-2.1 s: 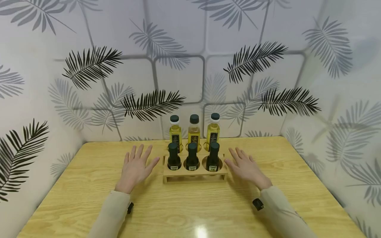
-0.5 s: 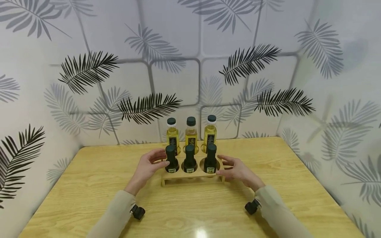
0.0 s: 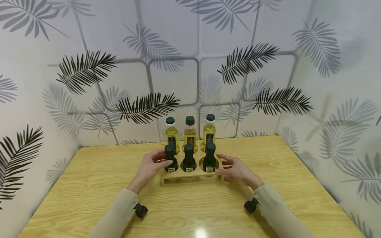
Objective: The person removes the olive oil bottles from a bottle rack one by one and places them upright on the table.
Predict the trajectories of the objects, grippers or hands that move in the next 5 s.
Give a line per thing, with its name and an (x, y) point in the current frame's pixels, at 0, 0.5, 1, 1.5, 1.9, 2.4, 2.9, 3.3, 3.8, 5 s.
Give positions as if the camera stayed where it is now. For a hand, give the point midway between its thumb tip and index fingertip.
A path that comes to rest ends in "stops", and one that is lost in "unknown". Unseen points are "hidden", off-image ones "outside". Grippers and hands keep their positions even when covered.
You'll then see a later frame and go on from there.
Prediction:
small dark green olive oil bottle: (170, 159) (170, 159) (170, 159) (170, 158) (169, 156) (164, 152) (151, 152) (149, 154) (146, 153) (145, 150)
left hand: (174, 153) (176, 153) (176, 153) (175, 151) (173, 147) (166, 142) (156, 142) (154, 144) (150, 142) (149, 141)

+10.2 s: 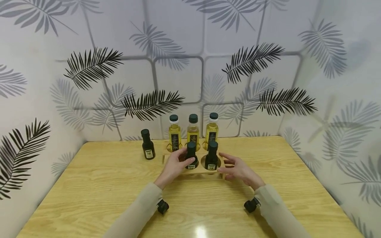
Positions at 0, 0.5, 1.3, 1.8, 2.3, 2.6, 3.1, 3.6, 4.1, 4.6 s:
small dark green olive oil bottle: (192, 156) (191, 156) (189, 154) (186, 148) (180, 148) (174, 147) (165, 148) (152, 149) (146, 153) (138, 153)
left hand: (195, 151) (195, 151) (192, 146) (188, 142) (182, 140) (178, 139) (169, 139) (157, 142) (152, 143) (144, 144)

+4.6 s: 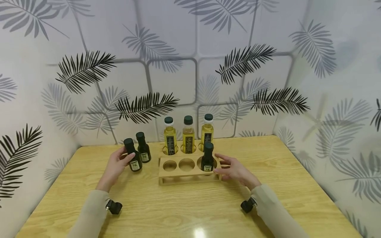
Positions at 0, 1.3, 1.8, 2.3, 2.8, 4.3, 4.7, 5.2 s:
small dark green olive oil bottle: (133, 156) (128, 152) (128, 149) stops
left hand: (139, 146) (133, 142) (133, 142) (132, 141) (131, 142) (153, 146) (163, 145) (175, 147)

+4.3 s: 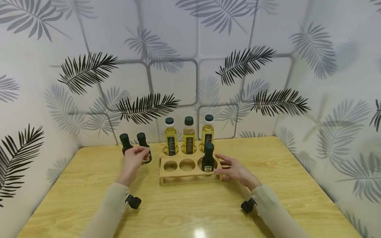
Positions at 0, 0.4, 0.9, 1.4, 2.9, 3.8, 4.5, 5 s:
left hand: (153, 147) (164, 146) (176, 148) (182, 149) (203, 150) (211, 150) (212, 150) (211, 146)

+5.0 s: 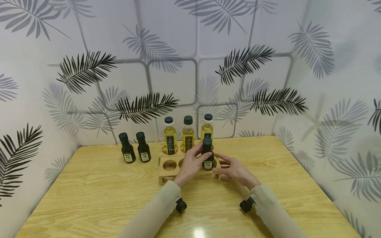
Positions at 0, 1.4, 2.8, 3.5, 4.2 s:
small dark green olive oil bottle: (208, 154) (186, 153) (154, 152) (143, 157) (132, 159)
left hand: (210, 146) (189, 143) (159, 142) (150, 146) (138, 147)

